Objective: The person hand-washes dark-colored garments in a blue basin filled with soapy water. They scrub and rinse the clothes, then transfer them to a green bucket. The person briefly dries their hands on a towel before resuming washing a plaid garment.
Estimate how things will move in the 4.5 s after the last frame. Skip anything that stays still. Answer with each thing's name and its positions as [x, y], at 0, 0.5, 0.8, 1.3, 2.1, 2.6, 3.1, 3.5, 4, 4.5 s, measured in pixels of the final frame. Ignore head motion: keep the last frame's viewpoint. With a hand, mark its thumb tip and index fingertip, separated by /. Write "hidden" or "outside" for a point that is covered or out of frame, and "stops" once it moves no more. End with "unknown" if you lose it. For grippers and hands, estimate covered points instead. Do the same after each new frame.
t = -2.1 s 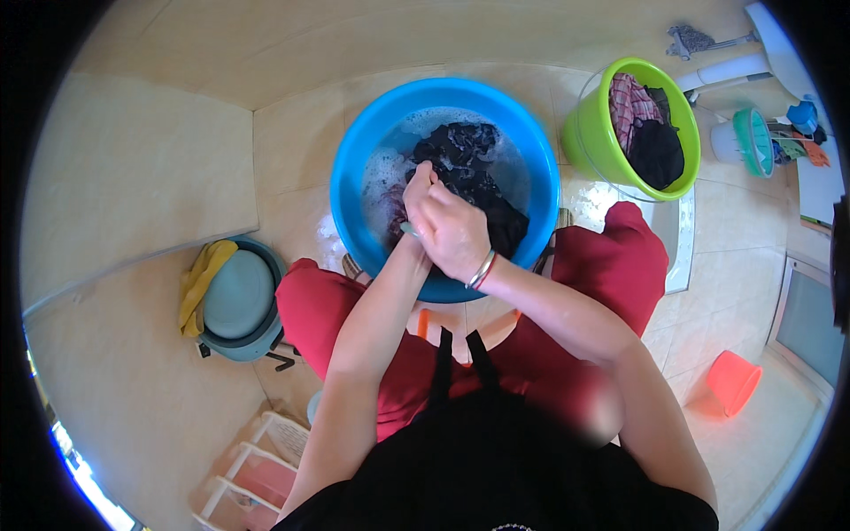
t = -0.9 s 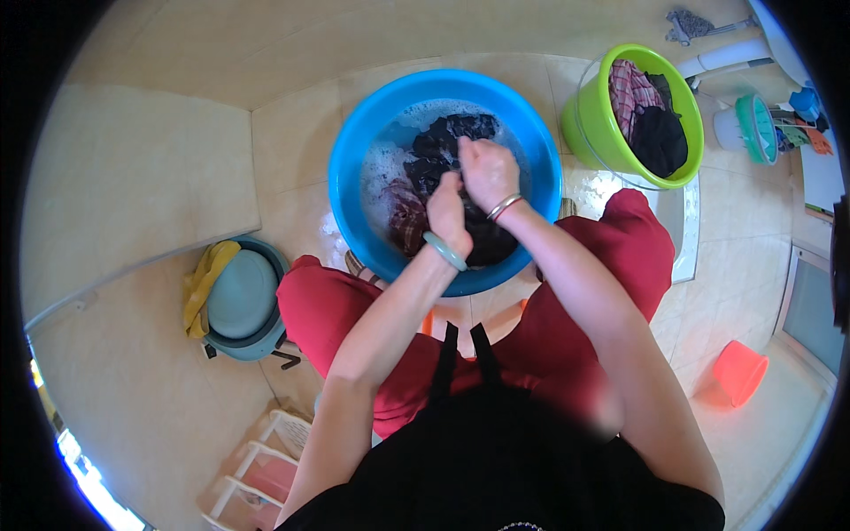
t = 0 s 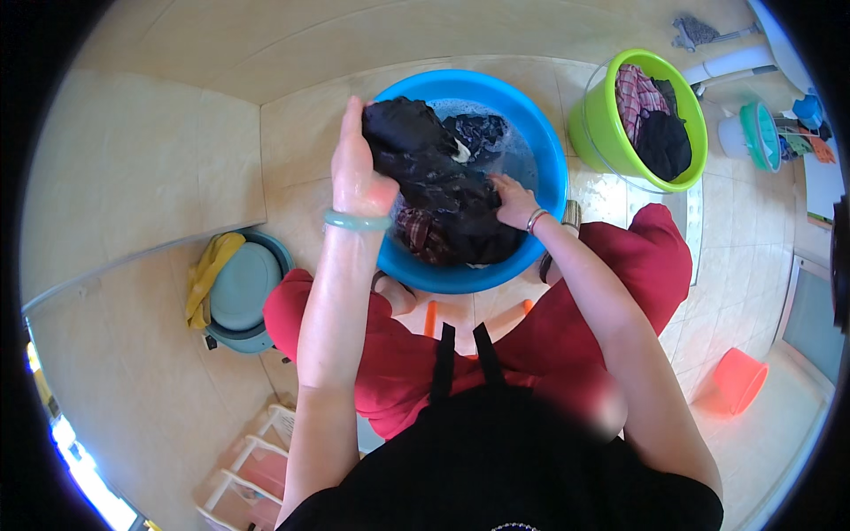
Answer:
black garment with white trim: [441, 179] [463, 180] [456, 198] [472, 189] [476, 173] [457, 169] [455, 164] [475, 157] [464, 159] [463, 160]
left hand: [363, 100]/[390, 100] [437, 154]/[432, 155] [456, 224]/[429, 223] [449, 164]/[442, 164] [447, 142]/[461, 130] [415, 128]/[431, 108] [384, 135]/[397, 121] [450, 130]/[472, 144] [443, 161]/[453, 164] [447, 166]/[462, 173]
right hand: [501, 198]/[496, 172] [457, 204]/[450, 184] [443, 289]/[437, 279] [504, 193]/[506, 173] [502, 200]/[519, 154] [494, 184]/[495, 176] [528, 150]/[526, 137] [420, 231]/[415, 191] [459, 157]/[464, 171] [461, 162]/[468, 174]

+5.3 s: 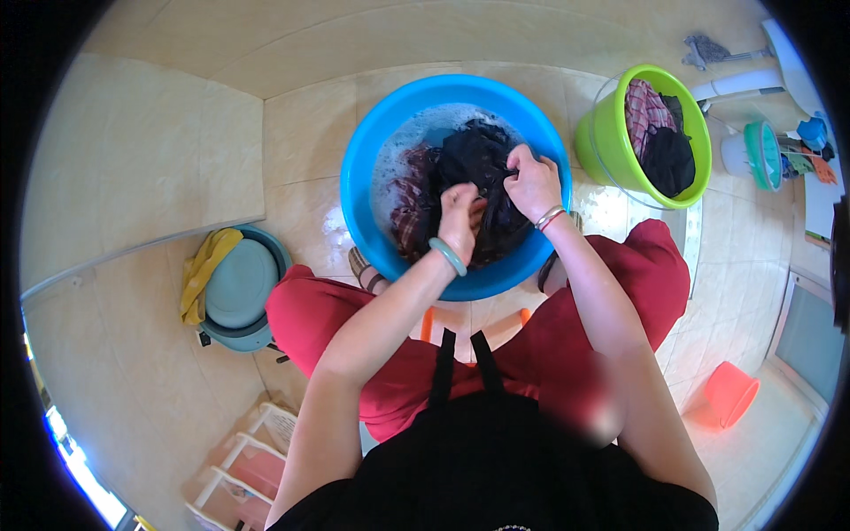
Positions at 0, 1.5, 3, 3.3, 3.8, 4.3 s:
black garment with white trim: [475, 179] [479, 171] [471, 245] [469, 237] [478, 217] [485, 206]
left hand: [474, 185]/[483, 186] [525, 200]/[503, 214] [452, 160]/[469, 158] [466, 167]/[470, 180] [468, 171]/[478, 176] [456, 147]/[468, 149]
right hand: [510, 175]/[509, 164] [473, 183]/[470, 149] [457, 167]/[460, 171] [460, 171]/[468, 176] [486, 166]/[487, 174] [519, 141]/[504, 160]

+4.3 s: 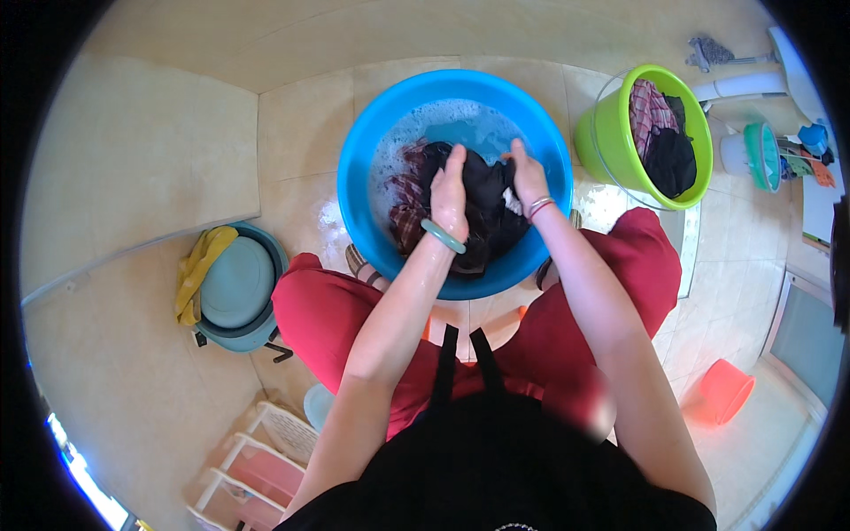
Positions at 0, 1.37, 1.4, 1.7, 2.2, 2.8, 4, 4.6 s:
black garment with white trim: [483, 206] [482, 213] [481, 216] [491, 198] [458, 209] [474, 220] stops
left hand: [454, 147]/[465, 148] [463, 173]/[465, 189] [467, 176]/[468, 194] [431, 157]/[432, 176] [412, 143]/[425, 147] [456, 171]/[471, 171] [453, 174]/[471, 172] [464, 178]/[480, 182]
right hand: [517, 140]/[501, 158] [479, 156]/[486, 170] [484, 155]/[490, 172] [433, 204]/[442, 201] [471, 178]/[467, 151] [469, 158]/[478, 172] [473, 153]/[480, 172] [481, 159]/[488, 177]

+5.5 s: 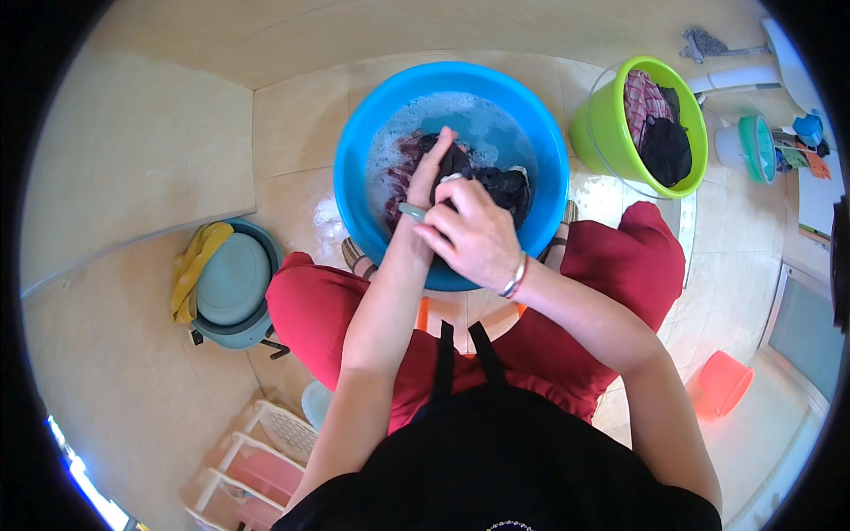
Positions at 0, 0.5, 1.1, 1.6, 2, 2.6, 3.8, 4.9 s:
black garment with white trim: [489, 186] [482, 224] [469, 241] [469, 231] [478, 182] [472, 220] [503, 167] [477, 206]
left hand: [445, 130]/[456, 141] [458, 154]/[475, 160] [452, 156]/[464, 166] [445, 153]/[457, 161] [437, 117]/[447, 122] [445, 157]/[436, 144] [442, 144]/[455, 129] [442, 122]/[443, 125]
right hand: [426, 228]/[441, 224] [470, 148]/[478, 165] [453, 170]/[462, 175] [450, 153]/[461, 164] [493, 106]/[496, 114] [474, 154]/[469, 140] [429, 151]/[444, 155] [437, 168]/[442, 162]

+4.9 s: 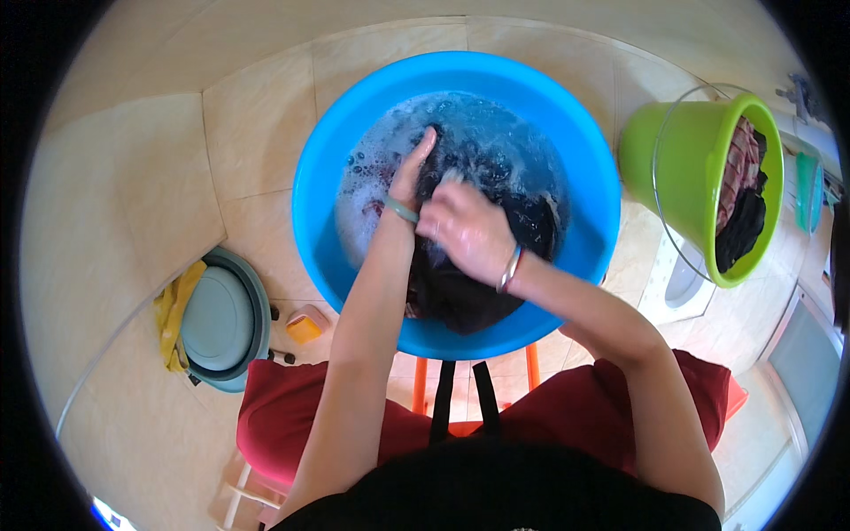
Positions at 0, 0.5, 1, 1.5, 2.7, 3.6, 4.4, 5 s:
black garment with white trim: [485, 272] [513, 245] [476, 262] [479, 267] [528, 273] [469, 252] [450, 214] [454, 239]
left hand: [435, 137]/[438, 130] [451, 218]/[460, 200] [420, 218]/[431, 220] [442, 167]/[422, 150] [397, 223]/[425, 206] [463, 261]/[443, 256] [412, 171]/[387, 146] [421, 181]/[414, 183]
right hand: [428, 229]/[435, 220] [405, 306]/[428, 308] [491, 176]/[501, 187] [474, 170]/[485, 149] [409, 286]/[428, 290] [518, 264]/[518, 203] [516, 168]/[525, 126] [433, 161]/[437, 138]

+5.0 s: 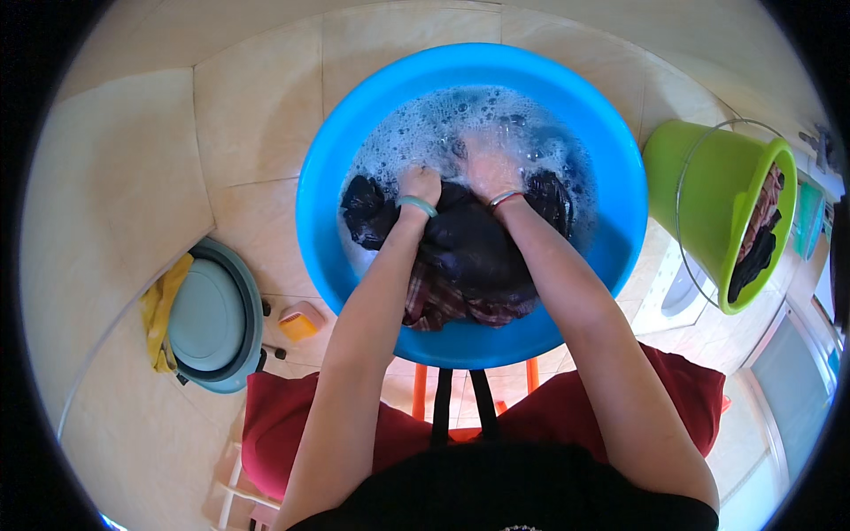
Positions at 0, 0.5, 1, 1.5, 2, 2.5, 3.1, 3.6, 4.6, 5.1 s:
black garment with white trim: [467, 239] [504, 200] [505, 250] [479, 250] [473, 240] [502, 207] [551, 278] [492, 315] [465, 253] [493, 335]
left hand: [435, 173]/[427, 175] [426, 147]/[447, 131] [419, 199]/[465, 193] [438, 205]/[453, 214] [449, 172]/[428, 132] [446, 153]/[464, 140] [455, 220]/[487, 233] [467, 267]/[475, 245] [431, 342]/[423, 322] [431, 336]/[396, 279]
right hand: [455, 156]/[461, 131] [428, 226]/[431, 197] [398, 317]/[428, 322] [485, 183]/[490, 187] [472, 178]/[462, 143] [433, 268]/[424, 260] [420, 339]/[453, 340] [512, 290]/[532, 279] [542, 264]/[541, 257] [564, 321]/[574, 314]

